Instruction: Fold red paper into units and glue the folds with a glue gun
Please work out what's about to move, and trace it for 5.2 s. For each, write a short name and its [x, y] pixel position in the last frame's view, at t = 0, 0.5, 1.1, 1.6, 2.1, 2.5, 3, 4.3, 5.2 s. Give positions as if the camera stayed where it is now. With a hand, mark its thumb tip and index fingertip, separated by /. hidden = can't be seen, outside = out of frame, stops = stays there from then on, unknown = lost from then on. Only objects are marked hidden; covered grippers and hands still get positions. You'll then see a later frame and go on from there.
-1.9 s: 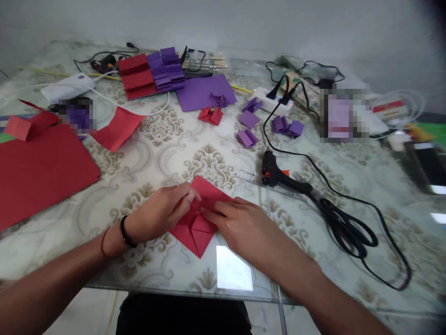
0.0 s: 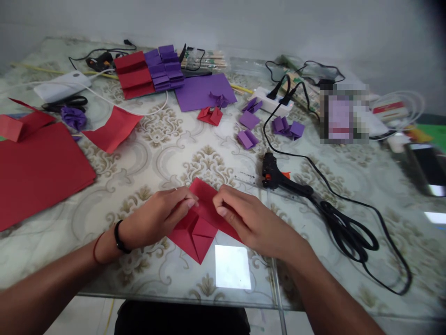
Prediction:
folded red paper unit: [200, 220] [200, 221] [200, 224] [200, 224] [202, 220] [197, 222] [196, 224] [199, 199] [200, 197]
left hand: [193, 200]/[194, 210] [192, 192]/[200, 196] [197, 206]/[204, 205] [189, 207]/[201, 209] [150, 152]/[142, 182] [192, 207]/[195, 180] [193, 210]/[196, 186] [196, 198]/[194, 212] [199, 207]/[197, 213]
right hand: [217, 207]/[220, 219] [208, 199]/[204, 206] [204, 205]/[206, 212] [208, 207]/[195, 207] [225, 192]/[215, 191] [215, 207]/[210, 185] [208, 214]/[202, 186] [203, 209]/[201, 207] [207, 210]/[204, 221]

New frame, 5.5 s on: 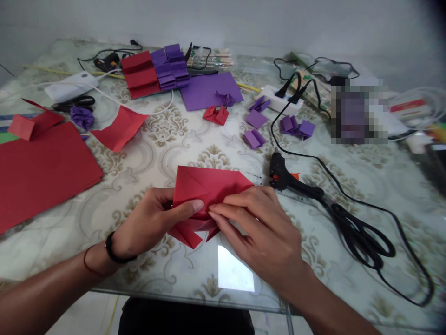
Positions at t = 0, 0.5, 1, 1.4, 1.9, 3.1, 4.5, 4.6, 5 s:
folded red paper unit: [206, 198] [208, 197] [213, 196] [206, 208] [203, 210] [205, 220] stops
black hot glue gun: [285, 177] [285, 177] [285, 177] [285, 177] [286, 179] [251, 219] stops
left hand: [203, 202]/[202, 212] [199, 197]/[199, 197] [157, 159]/[163, 166] [156, 155]/[151, 177] [185, 186]/[179, 193] [193, 218]/[197, 217] stops
right hand: [217, 208]/[209, 212] [236, 191]/[235, 171] [229, 184]/[232, 170] [221, 191]/[221, 175] [293, 189]/[290, 173] [229, 223]/[238, 227] [234, 220]/[237, 229] [235, 220]/[240, 230] [242, 218]/[246, 229]

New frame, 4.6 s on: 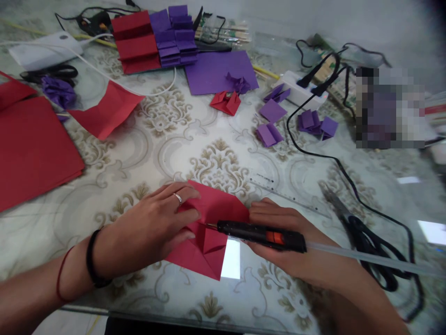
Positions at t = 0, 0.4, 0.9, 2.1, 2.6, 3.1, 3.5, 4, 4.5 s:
folded red paper unit: [206, 229] [206, 229] [206, 229] [201, 246] [201, 246] [201, 246] [204, 232] [204, 227] [204, 228]
right hand: [241, 233]/[247, 244] [249, 230]/[255, 244] [243, 227]/[254, 239] [250, 232]/[235, 219] [251, 234]/[236, 210] [253, 234]/[244, 219] [248, 231]/[262, 244] [242, 230]/[257, 245] [243, 228]/[250, 238]

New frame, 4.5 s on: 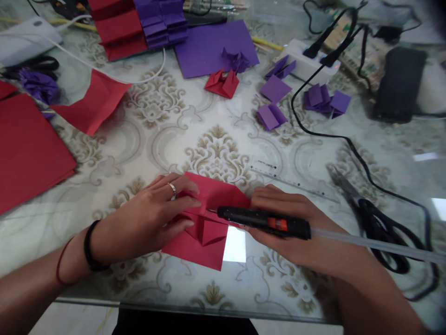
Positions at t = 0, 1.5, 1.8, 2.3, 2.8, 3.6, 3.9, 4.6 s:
black hot glue gun: [267, 222] [292, 208] [297, 206] [284, 208] [277, 205] [264, 214] [274, 211] [287, 203]
right hand: [242, 219]/[249, 228] [269, 209]/[286, 221] [271, 207]/[284, 215] [271, 213]/[292, 227] [271, 214]/[287, 226] [256, 220]/[269, 232] [266, 218]/[276, 229] [277, 210]/[288, 219]

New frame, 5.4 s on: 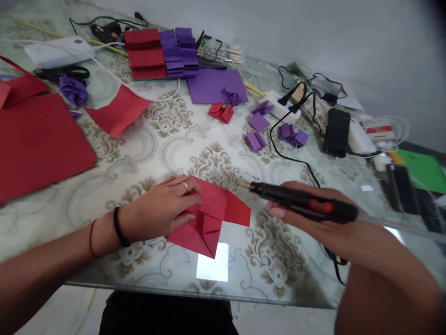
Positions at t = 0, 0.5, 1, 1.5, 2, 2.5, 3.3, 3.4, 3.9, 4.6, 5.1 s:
black hot glue gun: [307, 202] [280, 188] stops
left hand: [192, 211]/[198, 207] [191, 211]/[200, 207] [193, 211]/[200, 208] [194, 208]/[210, 205] [189, 208]/[212, 211] [194, 208]/[211, 211] [189, 213]/[210, 210] [186, 212]/[210, 207] [202, 207]/[213, 208] [208, 218]/[219, 206] [202, 224]/[218, 205]
right hand: [260, 211]/[270, 213] [286, 197]/[283, 186] [235, 210]/[223, 207] [230, 214]/[219, 214] [230, 215]/[216, 213] [230, 215]/[215, 212] [225, 221]/[211, 208] [227, 221]/[213, 208] [235, 206]/[227, 201] [238, 204]/[229, 191] [237, 206]/[228, 192]

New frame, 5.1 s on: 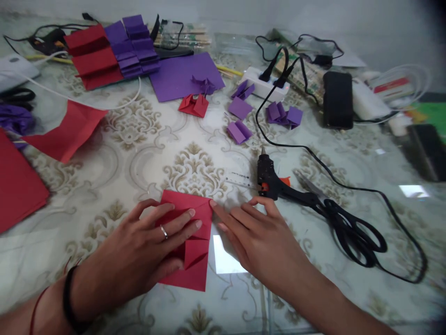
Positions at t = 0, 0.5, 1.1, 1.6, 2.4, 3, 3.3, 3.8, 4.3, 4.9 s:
folded red paper unit: [185, 239] [184, 241] [182, 242] [183, 242] [192, 241] [186, 257] [183, 238] [191, 260] [183, 237] [183, 233]
black hot glue gun: [274, 182] [274, 182] [274, 182] [274, 182] [274, 182] [274, 182] [274, 182] [274, 182] [272, 181] [290, 227]
left hand: [183, 250]/[199, 224] [179, 256]/[192, 230] [173, 246]/[187, 227] [176, 241]/[187, 226] [171, 236]/[185, 205] [152, 214]/[165, 208] [158, 227]/[166, 215] [178, 252]/[195, 239] [177, 238]/[191, 215] [176, 234]/[187, 221]
right hand: [221, 221]/[211, 203] [215, 228]/[207, 214] [207, 233]/[195, 216] [207, 234]/[195, 216] [222, 217]/[210, 211] [219, 247]/[205, 223] [215, 227]/[201, 217] [233, 207]/[219, 193] [279, 193]/[274, 176] [249, 233]/[255, 236]

